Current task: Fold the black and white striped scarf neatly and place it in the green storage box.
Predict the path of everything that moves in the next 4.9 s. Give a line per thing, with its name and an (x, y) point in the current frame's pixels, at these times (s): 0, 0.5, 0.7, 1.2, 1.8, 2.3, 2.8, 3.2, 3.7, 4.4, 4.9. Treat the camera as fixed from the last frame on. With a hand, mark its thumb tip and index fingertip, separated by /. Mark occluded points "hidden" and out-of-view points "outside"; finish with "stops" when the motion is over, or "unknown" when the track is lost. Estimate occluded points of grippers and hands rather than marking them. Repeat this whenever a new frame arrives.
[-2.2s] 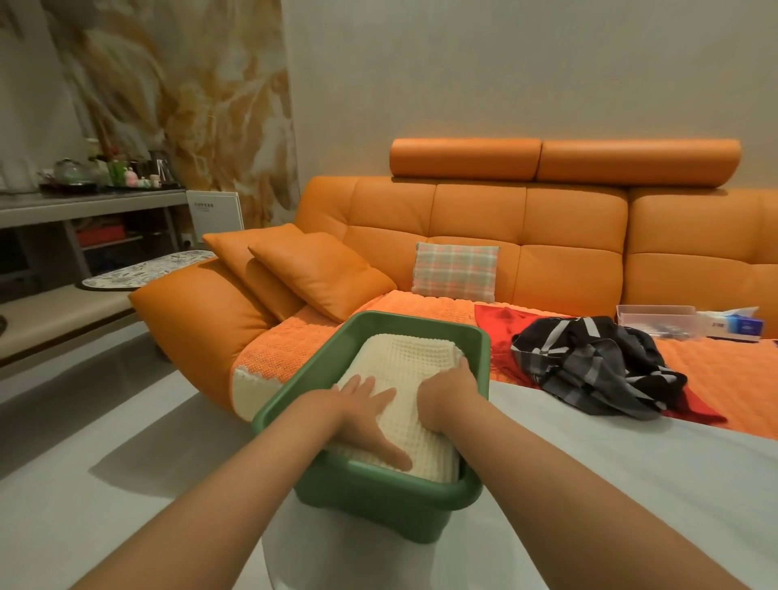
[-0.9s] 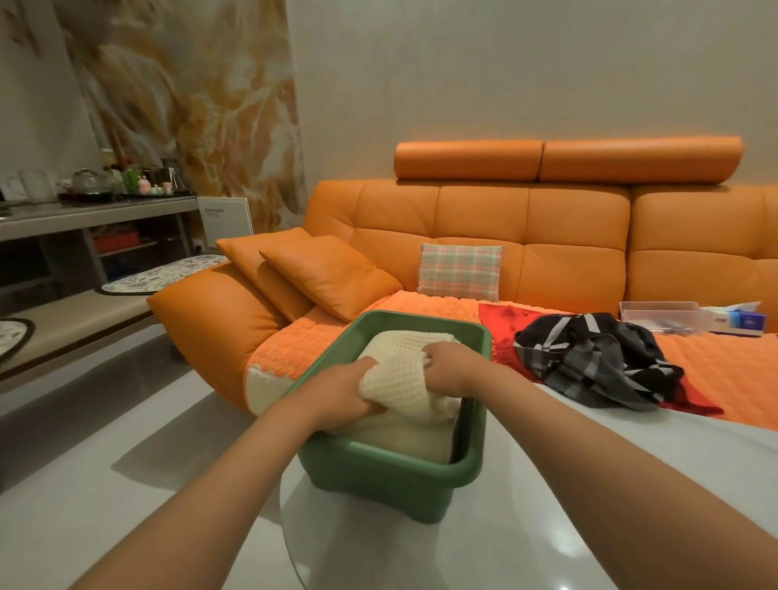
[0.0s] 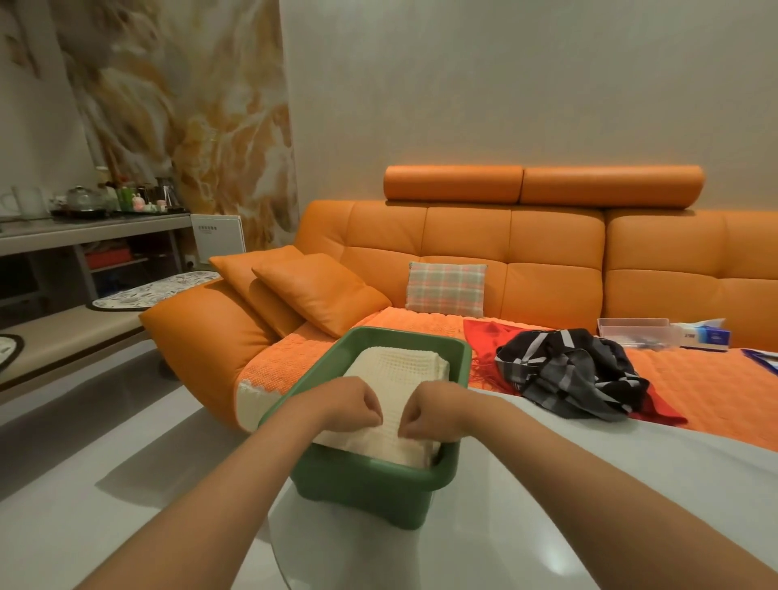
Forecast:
black, grey and white plaid scarf: (569, 375) (569, 375) (575, 367) (576, 374) (600, 453) (623, 558) (645, 531) (630, 546) (623, 504) (654, 542) (623, 549)
left hand: (381, 418)/(387, 423) (533, 352)/(539, 346) (568, 383)/(569, 373) (574, 396)/(584, 357) (566, 495)/(560, 491) (607, 557)/(582, 537) (599, 586)/(597, 525) (621, 565)/(611, 543) (521, 504)/(516, 491) (535, 528)/(537, 523) (619, 575)/(599, 518)
right hand: (402, 428)/(399, 428) (588, 381)/(566, 370) (609, 399)/(598, 368) (608, 380)/(600, 383) (631, 465)/(627, 466) (647, 516)/(655, 512) outside (770, 515)/outside (777, 528)/outside (764, 525)/(749, 511) (672, 551)/(638, 503)

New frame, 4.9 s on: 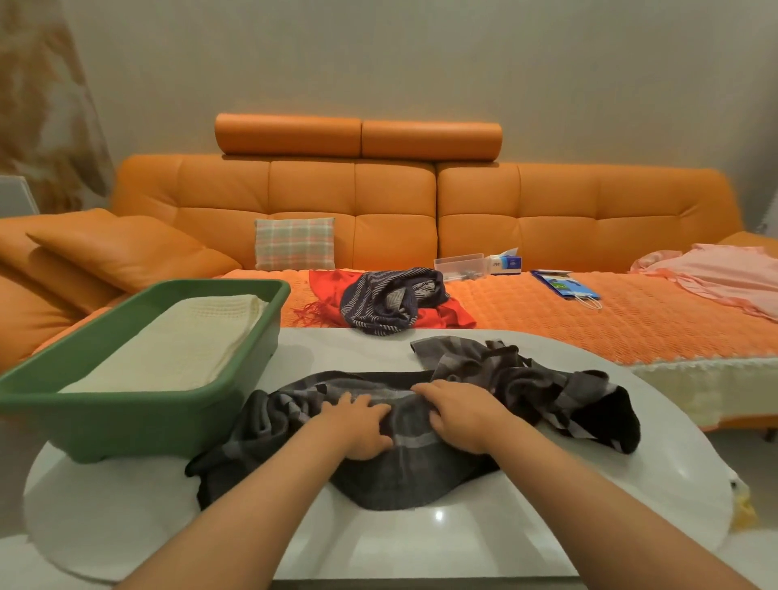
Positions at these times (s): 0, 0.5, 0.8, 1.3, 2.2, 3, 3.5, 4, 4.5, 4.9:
black, grey and white plaid scarf: (413, 426) (458, 428) (459, 430) (453, 416) (470, 384) (468, 389) (468, 393) (441, 427) (442, 409) (459, 412)
left hand: (393, 440)/(388, 405) (379, 409)/(362, 384) (359, 380)/(357, 396) (327, 343)/(330, 343) (289, 397)/(312, 387) (334, 451)/(330, 452) (323, 431)/(326, 444) (376, 426)/(347, 395) (395, 393)/(393, 366) (460, 445)/(444, 391)
right hand: (431, 411)/(414, 384) (437, 413)/(413, 378) (430, 387)/(432, 392) (403, 366)/(403, 367) (419, 395)/(406, 400) (416, 422)/(418, 430) (391, 434)/(399, 443) (405, 411)/(413, 372) (429, 393)/(447, 372) (479, 406)/(482, 378)

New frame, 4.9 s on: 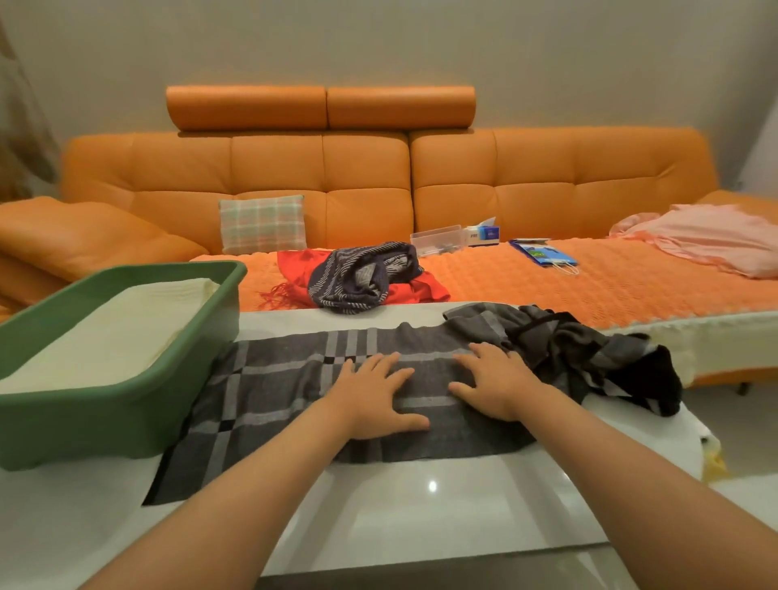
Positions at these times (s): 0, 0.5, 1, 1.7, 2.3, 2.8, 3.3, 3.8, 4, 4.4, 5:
black, grey and white plaid scarf: (428, 387) (434, 387) (445, 384) (451, 385) (483, 383) (486, 395) (487, 395) (472, 385) (463, 390) (466, 389) (471, 386)
left hand: (428, 421)/(413, 366) (422, 378)/(421, 355) (239, 416)/(232, 398) (258, 312)/(263, 317) (406, 437)/(400, 416) (368, 458)/(377, 450) (375, 413)/(368, 433) (359, 363)/(360, 350) (364, 350)/(358, 350) (372, 370)/(355, 340) (378, 367)/(375, 342)
right hand: (449, 379)/(453, 351) (452, 382)/(435, 353) (362, 408)/(357, 378) (306, 398)/(305, 372) (419, 392)/(436, 350) (449, 363)/(462, 366) (458, 398)/(451, 363) (426, 332)/(431, 334) (470, 346)/(478, 330) (463, 315)/(460, 309) (437, 328)/(438, 303)

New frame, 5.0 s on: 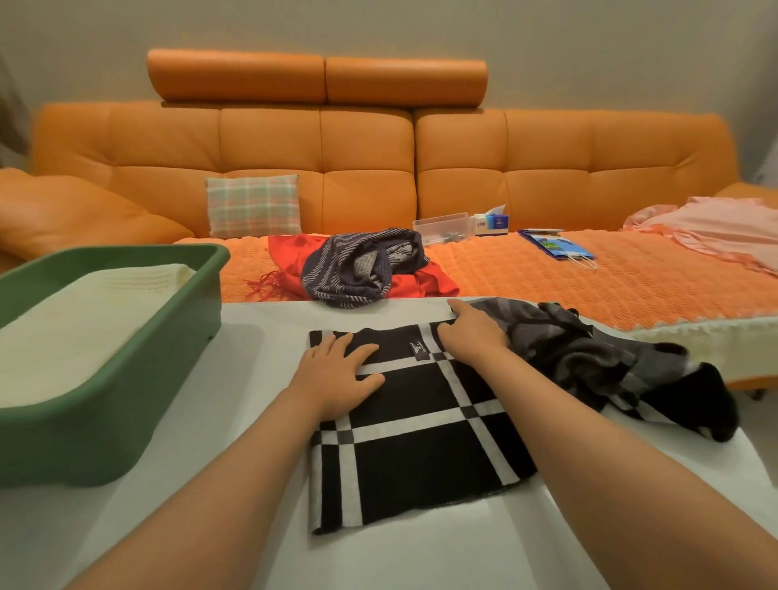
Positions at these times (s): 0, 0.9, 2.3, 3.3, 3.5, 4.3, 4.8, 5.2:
black, grey and white plaid scarf: (486, 395) (490, 389) (391, 380) (402, 392) (403, 395) (401, 381) (418, 409) (410, 415)
left hand: (380, 372)/(377, 343) (403, 373)/(382, 355) (471, 447)/(466, 427) (435, 371)/(450, 376) (437, 377)/(451, 348) (478, 362)/(487, 372) (519, 427)/(514, 454) (439, 362)/(440, 352)
right hand: (447, 327)/(448, 299) (439, 346)/(416, 331) (522, 379)/(497, 329) (524, 335)/(551, 293) (514, 359)/(495, 335) (527, 349)/(508, 343) (534, 426)/(562, 438) (502, 370)/(496, 349)

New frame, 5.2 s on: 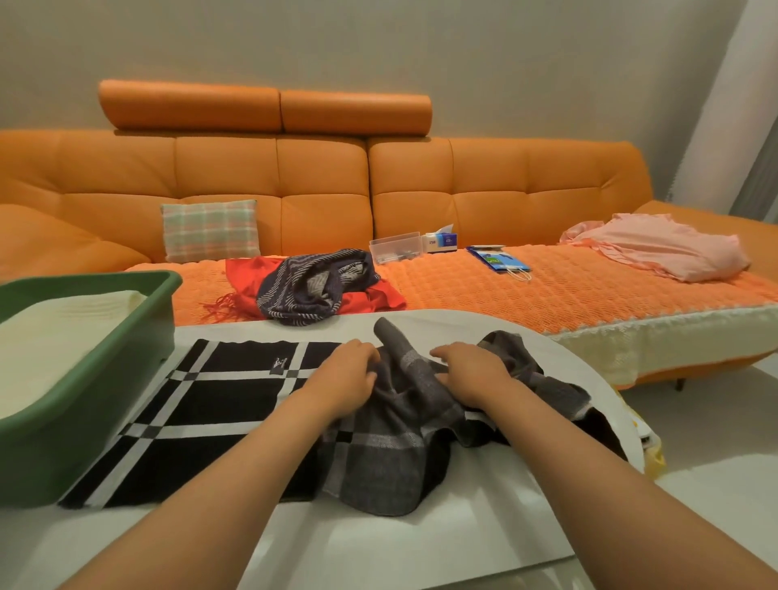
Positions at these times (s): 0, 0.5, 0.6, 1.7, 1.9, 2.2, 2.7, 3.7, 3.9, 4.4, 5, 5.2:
black, grey and white plaid scarf: (353, 420) (352, 414) (353, 414) (400, 394) (389, 393) (383, 392) (385, 391) (380, 398) (384, 402) (379, 404) (406, 411) (419, 418)
left hand: (376, 369)/(378, 360) (386, 379)/(376, 348) (401, 390)/(395, 359) (326, 443)/(320, 414) (278, 475)/(292, 440) (224, 475)/(249, 467) (182, 481)/(191, 483) (127, 466)/(142, 449) (130, 426)/(134, 417) (203, 305)/(201, 322) (337, 318)/(332, 336) (399, 355)/(399, 366)
right hand: (433, 374)/(430, 355) (464, 350)/(459, 317) (431, 349)/(416, 324) (335, 411)/(323, 388) (328, 459)/(321, 443) (338, 460)/(320, 455) (329, 456)/(328, 459) (283, 459)/(299, 405) (286, 464)/(303, 415) (257, 438)/(239, 432) (451, 471)/(448, 465) (441, 432)/(441, 446)

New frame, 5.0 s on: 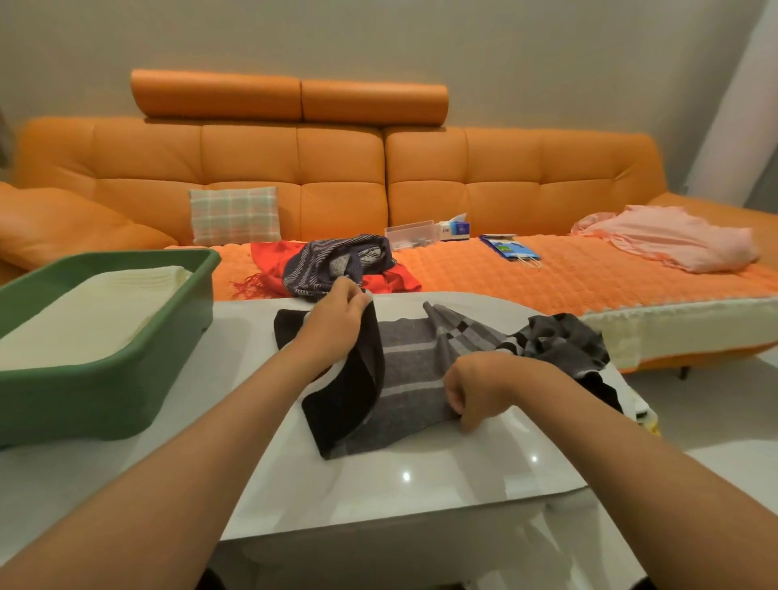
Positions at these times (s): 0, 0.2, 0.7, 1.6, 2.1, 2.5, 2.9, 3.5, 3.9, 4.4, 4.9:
black, grey and white plaid scarf: (425, 371) (437, 377) (439, 372) (371, 362) (368, 358) (373, 355) (370, 354) (381, 358) (369, 365) (356, 375) (352, 374)
left hand: (367, 289)/(362, 305) (421, 321)/(421, 331) (383, 439)/(389, 382) (328, 370)/(309, 360) (451, 357)/(458, 349) (464, 371)/(471, 367) (441, 384)/(441, 355) (371, 400)/(379, 369) (323, 419)/(324, 368) (261, 413)/(278, 364) (236, 419)/(247, 429)
right hand: (464, 424)/(461, 418) (455, 391)/(456, 403) (442, 369)/(451, 373) (476, 372)/(462, 323) (515, 347)/(497, 328) (515, 349)/(508, 323) (482, 349)/(477, 353) (447, 398)/(414, 416) (407, 389)/(359, 363) (343, 320)/(339, 322) (359, 403)/(344, 417)

